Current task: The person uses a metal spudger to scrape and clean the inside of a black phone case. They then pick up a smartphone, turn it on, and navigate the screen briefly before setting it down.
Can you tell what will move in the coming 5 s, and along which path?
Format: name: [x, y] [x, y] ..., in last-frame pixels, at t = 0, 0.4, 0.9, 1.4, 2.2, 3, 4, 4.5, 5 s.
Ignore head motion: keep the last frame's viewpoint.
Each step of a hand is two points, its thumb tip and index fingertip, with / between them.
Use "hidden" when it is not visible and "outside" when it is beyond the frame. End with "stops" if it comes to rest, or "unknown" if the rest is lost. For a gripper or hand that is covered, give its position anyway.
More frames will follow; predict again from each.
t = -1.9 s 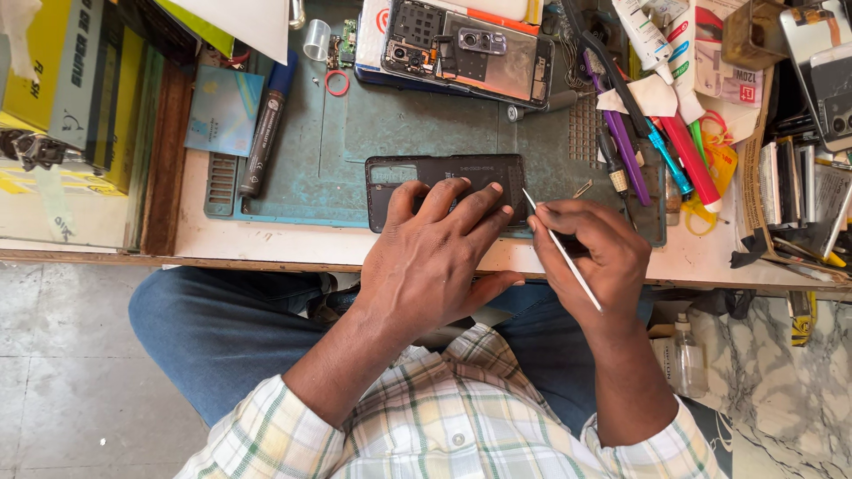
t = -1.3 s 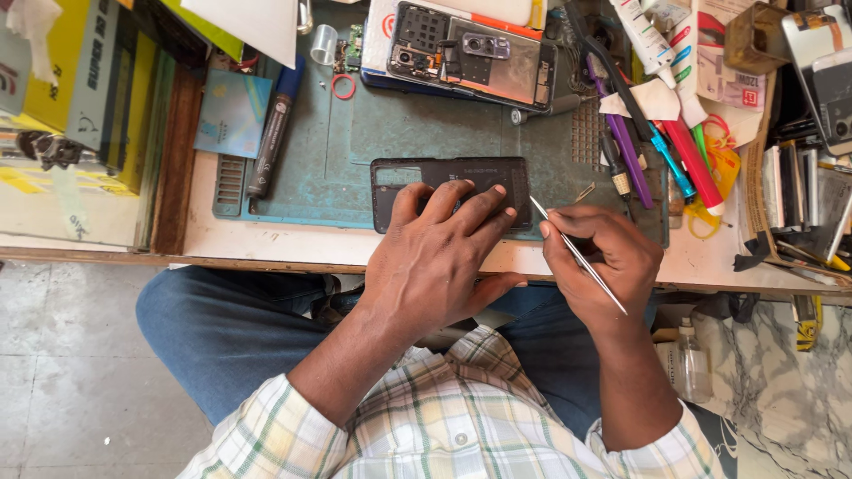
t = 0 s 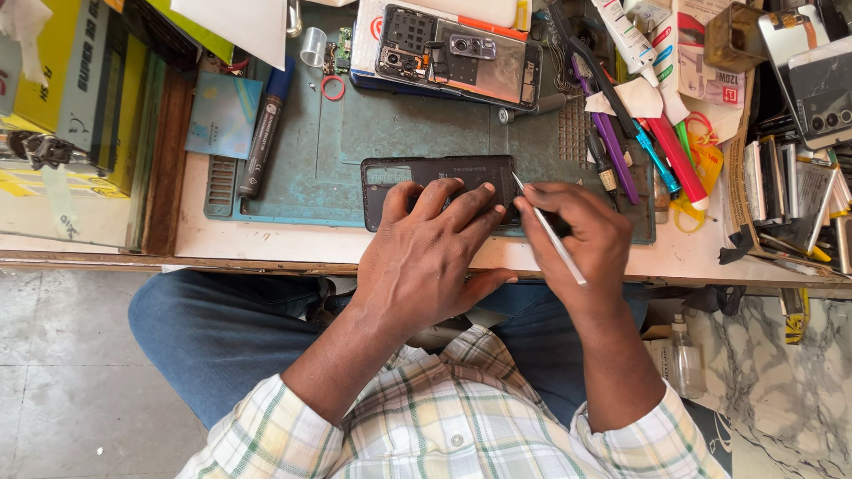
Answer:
metal tweezers (spudger tool): [549, 229] [551, 232] [546, 229] [555, 231] [562, 233] [551, 223] [569, 252] [589, 263] [602, 285]
left hand: [505, 278]/[496, 206] [505, 277]/[495, 205] [505, 277]/[495, 205] [508, 278]/[498, 205] [508, 277]/[498, 203] [508, 279]/[498, 206] [513, 275]/[498, 204] [514, 277]/[500, 204] [490, 271]/[485, 260]
right hand: [523, 204]/[529, 192] [523, 203]/[532, 195] [523, 202]/[531, 192] [527, 201]/[536, 192] [527, 201]/[535, 194] [523, 198]/[532, 184] [531, 217]/[543, 214] [546, 227]/[557, 223] [543, 285]/[552, 274]

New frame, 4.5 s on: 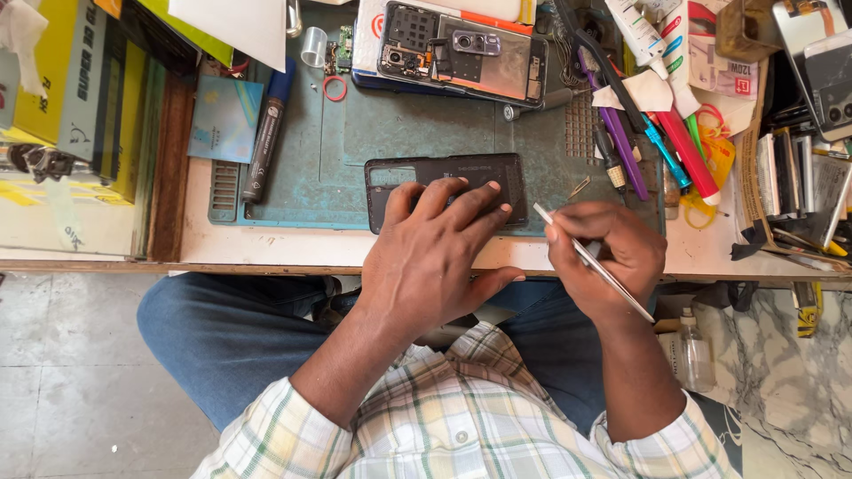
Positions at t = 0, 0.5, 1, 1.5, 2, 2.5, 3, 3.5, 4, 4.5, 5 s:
black phone back cover: [446, 192] [450, 198] [449, 197] [455, 185] [480, 182] stops
metal tweezers (spudger tool): [594, 263] [607, 286] [626, 251] [589, 253] [601, 249] [580, 246] [577, 244] stops
left hand: [516, 278]/[502, 204] [492, 273]/[487, 262] [506, 269]/[483, 233] [492, 231]/[471, 163] [477, 239]/[470, 171] [471, 244]/[446, 200] [471, 241]/[443, 201] [464, 239]/[441, 203] stops
right hand: [549, 227]/[561, 223] [546, 286]/[555, 275] [575, 235]/[587, 217] [547, 239]/[559, 221] [557, 244]/[568, 229] [537, 241]/[548, 233] [534, 242]/[542, 231] [525, 235]/[535, 227] stops

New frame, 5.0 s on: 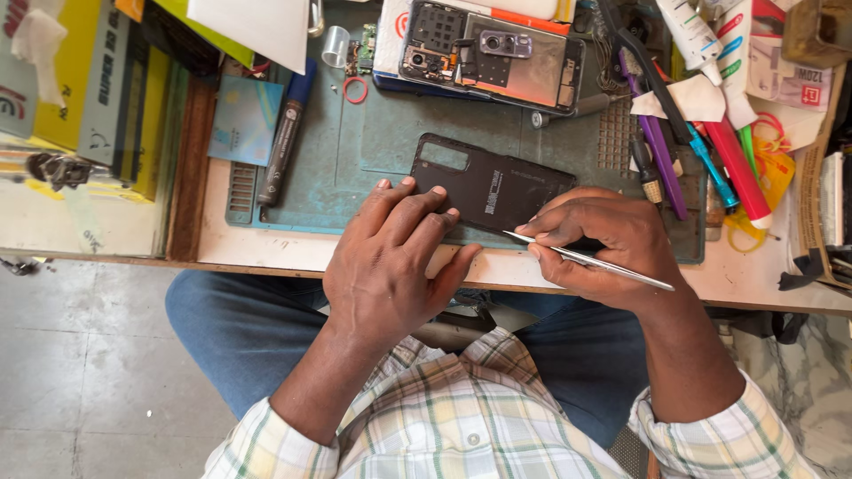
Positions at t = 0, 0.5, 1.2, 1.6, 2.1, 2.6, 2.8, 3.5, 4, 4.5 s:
metal tweezers (spudger tool): [588, 259] [594, 262] [593, 258] [594, 261] [590, 257] [580, 264] [574, 268] [564, 272] [580, 258] [576, 257]
left hand: [470, 249]/[447, 213] [469, 247]/[447, 214] [468, 249]/[448, 216] [467, 250]/[447, 216] [469, 249]/[446, 214] [469, 245]/[447, 213] [467, 247]/[445, 215] [488, 248]/[482, 213] [475, 215]/[464, 214] [458, 300]/[424, 261]
right hand: [531, 254]/[552, 247] [534, 249]/[558, 250] [530, 243]/[553, 247] [530, 250]/[556, 250] [528, 249]/[544, 244] [523, 250]/[532, 243] [518, 254]/[526, 243] [508, 253]/[517, 246] [521, 246]/[535, 234] [516, 247]/[528, 232]

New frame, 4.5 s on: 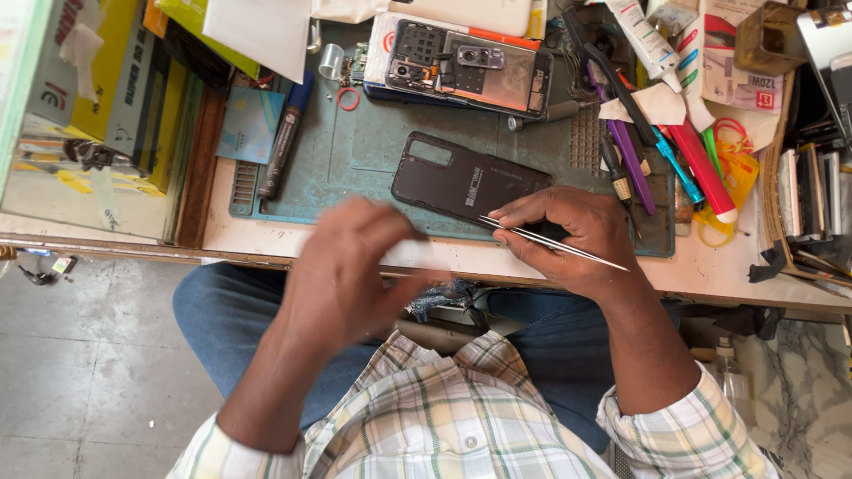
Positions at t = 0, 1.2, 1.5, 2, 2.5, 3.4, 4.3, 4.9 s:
black phone back cover: [471, 185] [463, 181] [460, 182] [454, 183] [456, 184] [452, 178] [459, 179] [462, 178]
metal tweezers (spudger tool): [554, 243] [501, 229] [480, 225] [489, 228] [499, 214] [495, 214] [474, 233] [478, 233]
left hand: [445, 282]/[414, 248] [429, 241]/[397, 189] [425, 240]/[394, 190] [423, 240]/[389, 191] [426, 242]/[391, 191] [425, 239]/[389, 189] [427, 235]/[392, 188] [421, 217]/[398, 189]
right hand: [499, 236]/[509, 221] [450, 226]/[452, 218] [432, 222]/[435, 212] [434, 220]/[443, 215] [440, 217]/[448, 197] [456, 220]/[454, 210] [434, 223]/[443, 218] [445, 220]/[448, 214]

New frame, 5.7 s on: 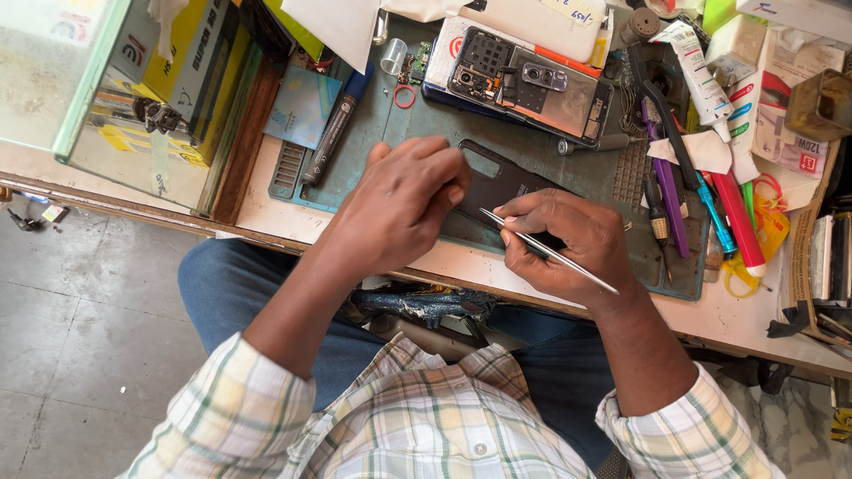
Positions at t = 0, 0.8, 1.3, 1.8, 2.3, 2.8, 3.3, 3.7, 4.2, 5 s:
metal tweezers (spudger tool): [549, 250] [522, 254] [528, 250] [520, 252] [526, 248] [519, 248] [520, 252] [522, 246] [539, 269] [669, 222]
left hand: [449, 189]/[450, 194] [445, 237]/[429, 202] [443, 237]/[426, 206] [443, 236]/[426, 205] [444, 235]/[427, 206] [444, 235]/[427, 204] [443, 234]/[426, 205] [444, 236]/[425, 205] [456, 247]/[447, 241] [476, 270]/[471, 216]
right hand: [504, 234]/[513, 221] [481, 237]/[495, 236] [486, 235]/[492, 224] [480, 238]/[488, 235] [483, 238]/[491, 231] [477, 231]/[488, 225] [477, 236]/[488, 233] [476, 232]/[481, 220] [476, 262]/[488, 247] [642, 186]/[664, 179]

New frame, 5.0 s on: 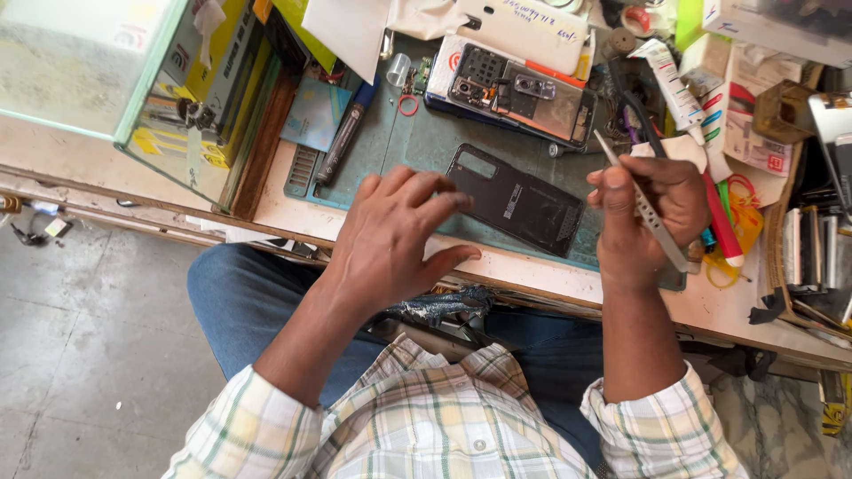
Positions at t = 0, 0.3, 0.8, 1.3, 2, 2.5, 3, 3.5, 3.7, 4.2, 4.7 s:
metal tweezers (spudger tool): [643, 204] [652, 242] [638, 254] [622, 260] [530, 238] [517, 247] [531, 252] [546, 242] [553, 239] [561, 233] [513, 245]
left hand: [471, 254]/[465, 205] [471, 249]/[461, 198] [461, 231]/[441, 222] [444, 224]/[436, 186] [456, 244]/[437, 183] [456, 238]/[436, 182] [465, 226]/[459, 185] [465, 220]/[463, 208] [464, 209]/[456, 206] [467, 263]/[432, 242] [472, 255]/[454, 224]
right hand: [617, 171]/[636, 166] [620, 214]/[643, 200] [610, 230]/[628, 211] [587, 243]/[596, 223] [494, 235]/[495, 220] [482, 232]/[492, 226] [493, 243]/[503, 231] [511, 227]/[518, 218] [514, 222]/[522, 215] [521, 213]/[531, 199] [478, 228]/[485, 214]

